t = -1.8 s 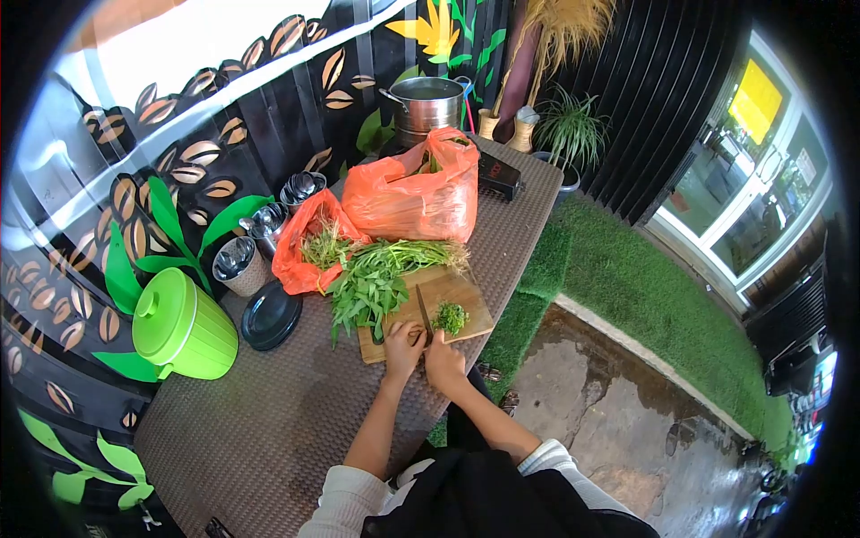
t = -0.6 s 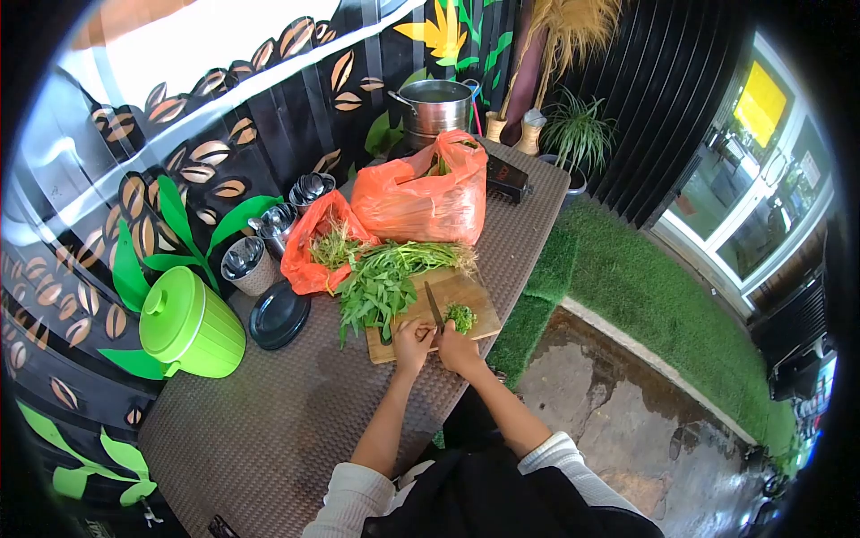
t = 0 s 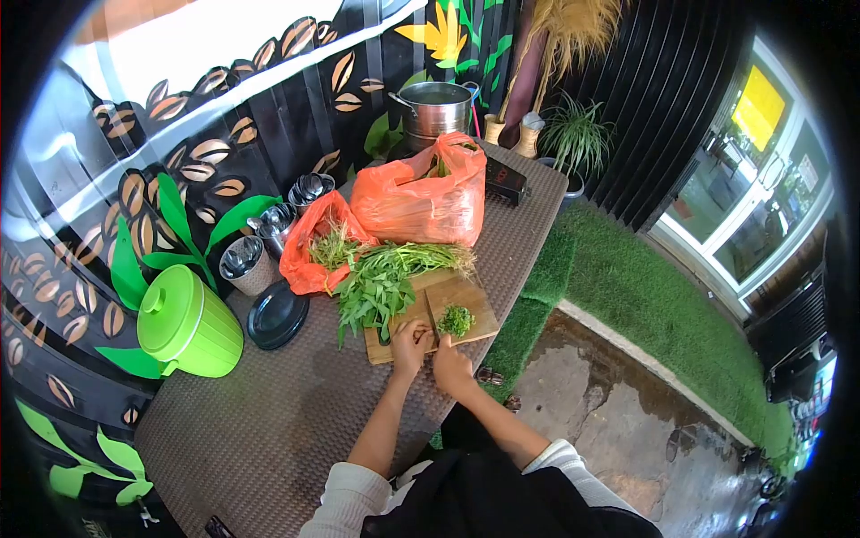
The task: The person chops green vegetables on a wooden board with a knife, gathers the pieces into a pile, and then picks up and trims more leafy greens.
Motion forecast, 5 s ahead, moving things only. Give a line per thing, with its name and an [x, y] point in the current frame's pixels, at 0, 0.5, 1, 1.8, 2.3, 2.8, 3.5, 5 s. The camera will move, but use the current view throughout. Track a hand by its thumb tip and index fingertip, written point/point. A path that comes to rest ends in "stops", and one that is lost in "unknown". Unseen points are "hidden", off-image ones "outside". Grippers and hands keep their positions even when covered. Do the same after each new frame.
small green vegetable piece: hidden hidden [393, 302] [422, 327] [431, 337] [425, 336] [424, 334] [427, 341]
left hand: [429, 327]/[426, 321] [427, 323]/[426, 319] [401, 292]/[393, 290] [436, 320]/[433, 316] [434, 330]/[436, 326] [433, 329]/[432, 321] [434, 329]/[432, 323] [436, 332]/[433, 329]
right hand: [440, 350]/[448, 342] [442, 346]/[454, 339] [442, 342]/[455, 336] [450, 342]/[461, 330] [450, 348]/[460, 333] [445, 350]/[455, 341] [442, 349]/[452, 340] [451, 344]/[457, 334]

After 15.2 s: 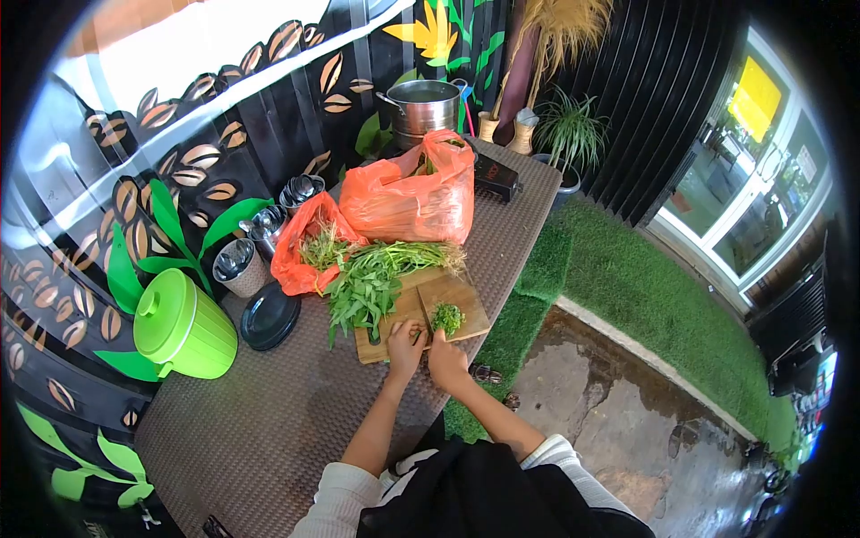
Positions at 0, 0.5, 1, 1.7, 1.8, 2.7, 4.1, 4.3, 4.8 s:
small leafy green sprig: hidden hidden hidden hidden hidden hidden [395, 324] [396, 344] [402, 333]
left hand: [424, 327]/[422, 321] [423, 329]/[419, 322] [422, 331]/[418, 320] [419, 328]/[415, 319] [419, 325]/[413, 314] [416, 330]/[410, 323] [403, 314]/[401, 309] [410, 329]/[411, 325] [409, 323]/[406, 319]

